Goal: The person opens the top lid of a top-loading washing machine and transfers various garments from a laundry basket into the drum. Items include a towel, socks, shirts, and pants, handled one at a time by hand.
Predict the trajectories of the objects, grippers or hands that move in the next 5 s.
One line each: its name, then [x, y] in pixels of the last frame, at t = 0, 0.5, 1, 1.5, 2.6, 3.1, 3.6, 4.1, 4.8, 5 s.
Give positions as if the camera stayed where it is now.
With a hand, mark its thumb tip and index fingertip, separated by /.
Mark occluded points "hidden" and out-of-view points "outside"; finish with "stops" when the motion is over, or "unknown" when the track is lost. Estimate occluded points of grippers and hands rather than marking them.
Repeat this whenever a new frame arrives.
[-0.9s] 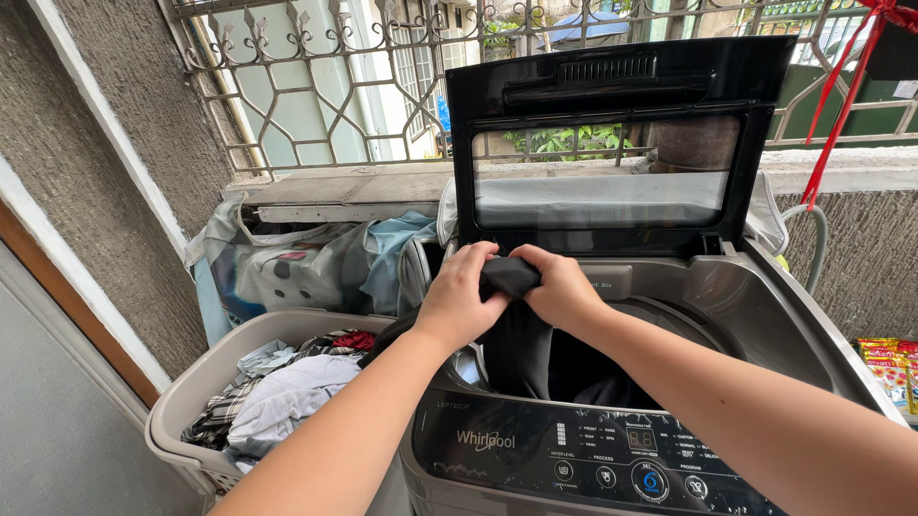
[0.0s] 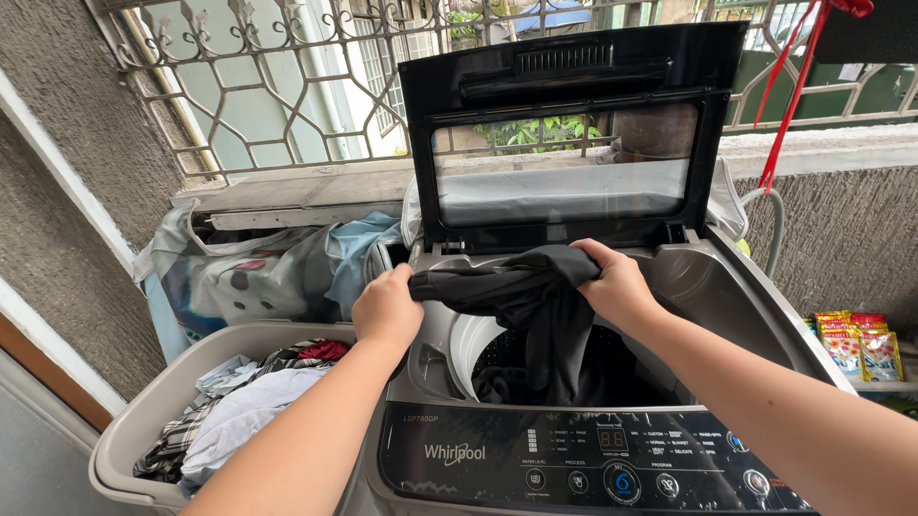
black garment with green lettering: [536, 304] [566, 302] [600, 318] [562, 392] stops
white and grey garment: [251, 417] [251, 417] [251, 417] [251, 417] [251, 417] [251, 417] [251, 417] [251, 417] [277, 404] [265, 389]
left hand: [408, 300]/[410, 275] [480, 278]/[485, 253] [516, 293]/[523, 269] [537, 351]/[510, 284] [396, 357]/[362, 302] [314, 405]/[276, 351] [269, 466]/[244, 417] [258, 507]/[266, 461] [240, 381]/[243, 385] [248, 339]/[249, 344]
right hand: [574, 282]/[566, 252] [620, 297]/[610, 268] [652, 313]/[639, 281] [599, 363]/[592, 301] [432, 340]/[429, 285] [361, 365]/[355, 309] [336, 386]/[327, 328] [336, 399]/[328, 349] [341, 390]/[341, 369] [333, 385]/[332, 361]

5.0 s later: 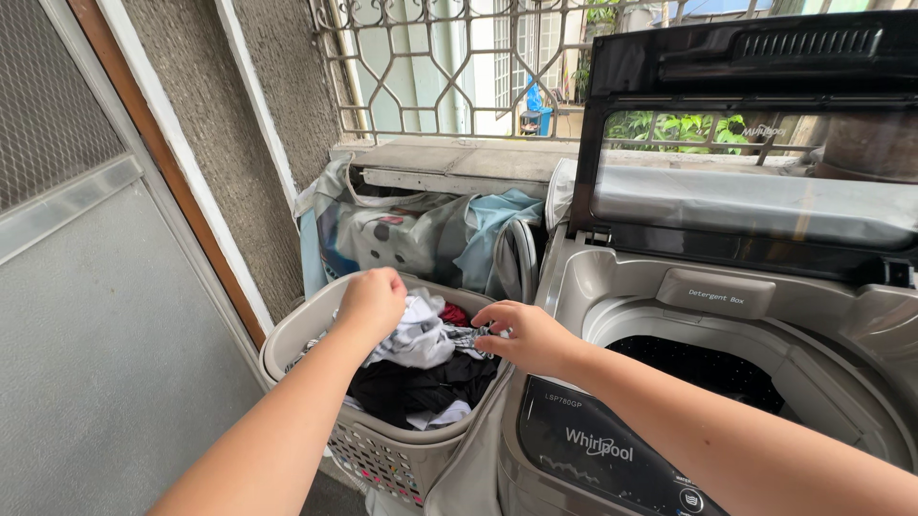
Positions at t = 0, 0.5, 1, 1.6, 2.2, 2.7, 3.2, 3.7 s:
white and grey garment: [412, 334] [462, 338] [525, 259] [575, 256] [605, 265] [605, 308] [633, 338] [656, 327]
left hand: [400, 286]/[399, 290] [504, 242]/[502, 239] [548, 330]/[482, 238] [527, 326]/[500, 278] [528, 277]/[527, 253] [575, 252]/[590, 229] [617, 272]/[633, 250] [623, 334]/[613, 238]
right hand: [477, 346]/[475, 323] [481, 275]/[481, 263] [564, 202]/[552, 193] [670, 192]/[655, 181] [722, 264]/[716, 253] [704, 291]/[718, 240] [628, 317]/[646, 222] [680, 294]/[667, 252]

